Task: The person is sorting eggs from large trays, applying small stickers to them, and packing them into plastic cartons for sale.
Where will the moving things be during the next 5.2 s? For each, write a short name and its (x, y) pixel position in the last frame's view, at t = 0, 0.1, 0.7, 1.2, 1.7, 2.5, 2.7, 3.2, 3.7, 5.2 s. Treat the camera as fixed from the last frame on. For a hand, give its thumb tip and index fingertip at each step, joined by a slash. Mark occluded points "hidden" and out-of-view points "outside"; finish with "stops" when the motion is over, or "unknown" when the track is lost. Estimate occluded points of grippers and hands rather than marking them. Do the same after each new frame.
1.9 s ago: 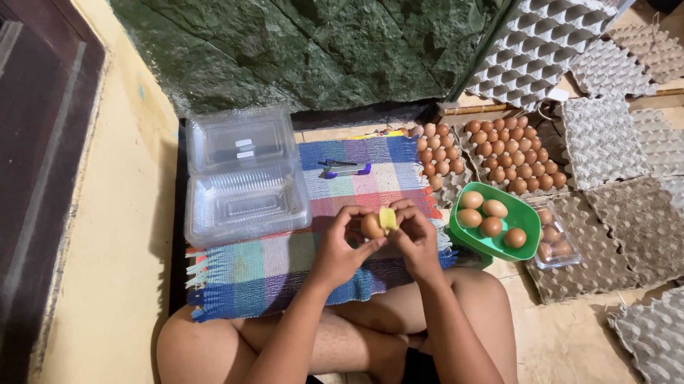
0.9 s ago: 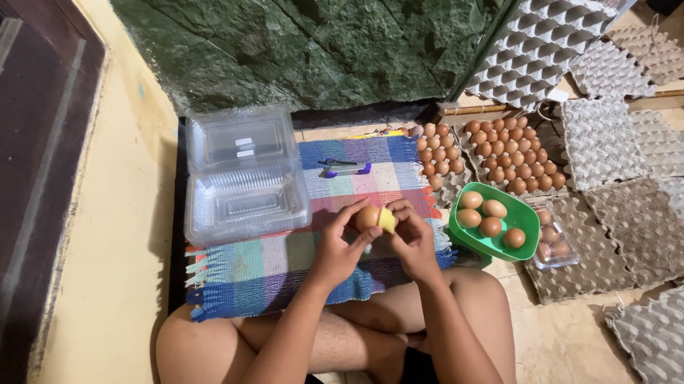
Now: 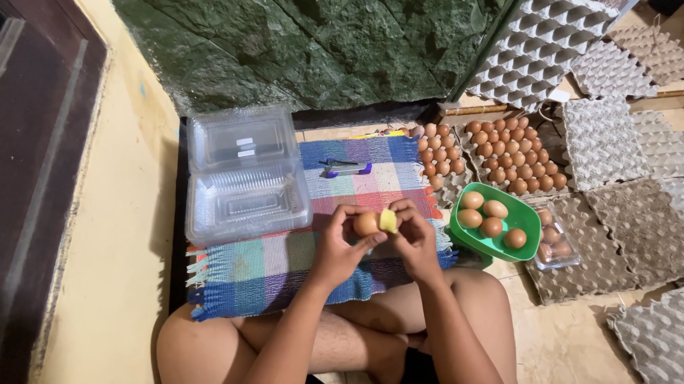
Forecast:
left hand: (387, 238)/(368, 212) (386, 234)/(370, 212) (385, 234)/(375, 209) (394, 247)/(368, 218) (388, 245)/(361, 220) (382, 232)/(372, 207) (377, 226)/(369, 200) (379, 227)/(371, 202) (378, 227)/(364, 207) (389, 239)/(373, 202)

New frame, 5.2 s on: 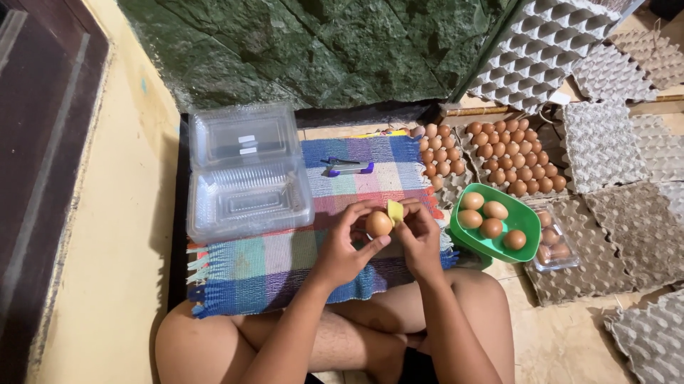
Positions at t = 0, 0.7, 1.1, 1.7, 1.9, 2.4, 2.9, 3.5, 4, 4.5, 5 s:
left hand: (390, 238)/(374, 200) (384, 236)/(368, 213) (388, 235)/(378, 206) (386, 234)/(371, 203) (388, 237)/(376, 208) (389, 239)/(368, 213) (387, 234)/(373, 201) (394, 245)/(380, 208) (389, 237)/(372, 208) (383, 238)/(365, 214) (381, 233)/(373, 204)

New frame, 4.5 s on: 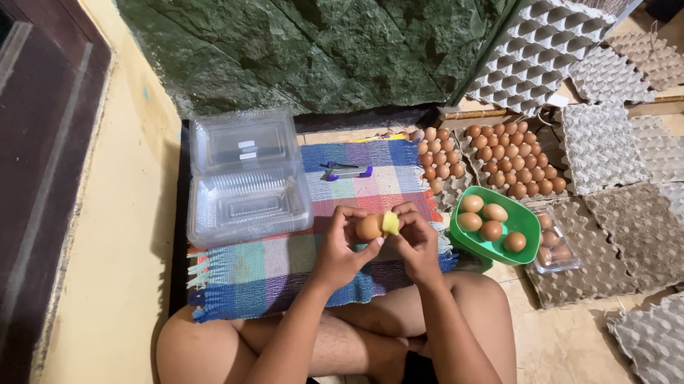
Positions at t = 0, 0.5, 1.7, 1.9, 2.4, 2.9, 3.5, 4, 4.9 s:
left hand: (382, 242)/(364, 218) (380, 236)/(371, 208) (390, 252)/(378, 215) (385, 238)/(372, 210) (382, 234)/(368, 205) (380, 235)/(362, 214) (384, 241)/(366, 214) (381, 239)/(360, 221) (381, 239)/(373, 213)

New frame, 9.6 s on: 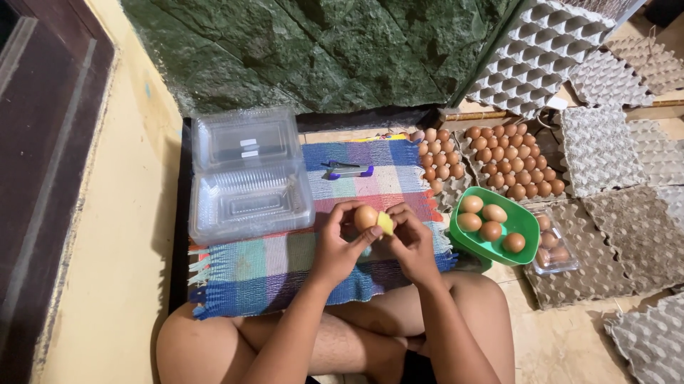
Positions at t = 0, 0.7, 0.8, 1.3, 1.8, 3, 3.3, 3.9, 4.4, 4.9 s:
small yellow sponge: (385, 223) (397, 215) (395, 219) (396, 216) (395, 215) hidden hidden (375, 220) stops
brown egg: (366, 218) (376, 227) (373, 223) (375, 225) (378, 227) (367, 216) (369, 218) (529, 225) (520, 223) (512, 227)
left hand: (382, 230)/(365, 205) (392, 241)/(375, 215) (386, 234)/(371, 213) (386, 235)/(370, 214) (390, 243)/(376, 210) (377, 222)/(361, 202) (375, 220)/(362, 201) (371, 220)/(364, 208) (371, 224)/(364, 213) (374, 227)/(369, 217)
right hand: (381, 233)/(390, 232) (397, 224)/(402, 223) (391, 227)/(398, 226) (394, 226)/(399, 225) (395, 224)/(401, 223) (368, 234)/(379, 195) (370, 232)/(379, 206) (517, 230)/(536, 230) (513, 231)/(530, 225) (508, 230)/(520, 231)

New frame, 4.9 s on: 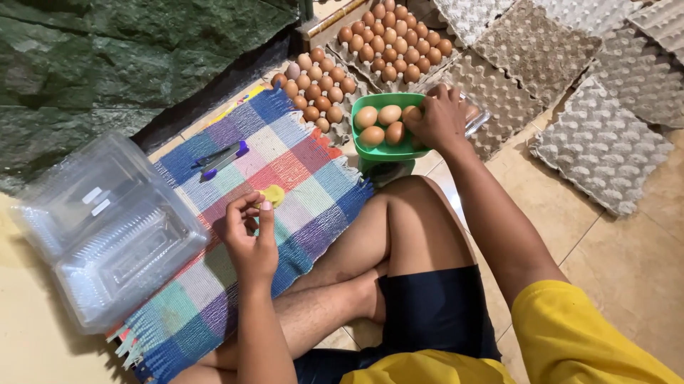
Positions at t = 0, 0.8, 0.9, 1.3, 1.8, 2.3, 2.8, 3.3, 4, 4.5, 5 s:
brown egg: (413, 115) (412, 114) (407, 114) (409, 113) (412, 111) (266, 126) (149, 217) (151, 223) (153, 230) stops
brown egg: (395, 133) hidden hidden hidden hidden (193, 160) (120, 238) (124, 245) (130, 255) stops
dark brown egg: (397, 144) (397, 144) (397, 144) (397, 144) (397, 144) (397, 144) (397, 144) (397, 144) hidden hidden (390, 117)
pale tan egg: (389, 114) (389, 114) (389, 114) (389, 114) (389, 114) (389, 114) (389, 114) (389, 114) hidden hidden (412, 83)
left hand: (268, 205)/(258, 197) (414, 141)/(407, 132) (417, 138)/(407, 136) (420, 137)/(406, 135) (418, 136)/(392, 121) (211, 163)/(181, 166) (135, 234)/(121, 249) (152, 182)/(134, 183) (399, 138)/(388, 125) (395, 139)/(385, 126) (398, 120)/(373, 115)
right hand: (410, 121)/(421, 115) (417, 128)/(409, 110) (416, 127)/(410, 114) (407, 129)/(402, 120) (412, 125)/(412, 107) (279, 142)/(260, 112) (167, 232)/(141, 208) (215, 158)/(207, 119) (393, 125)/(391, 116) (390, 125)/(395, 123) (417, 91)/(416, 80)

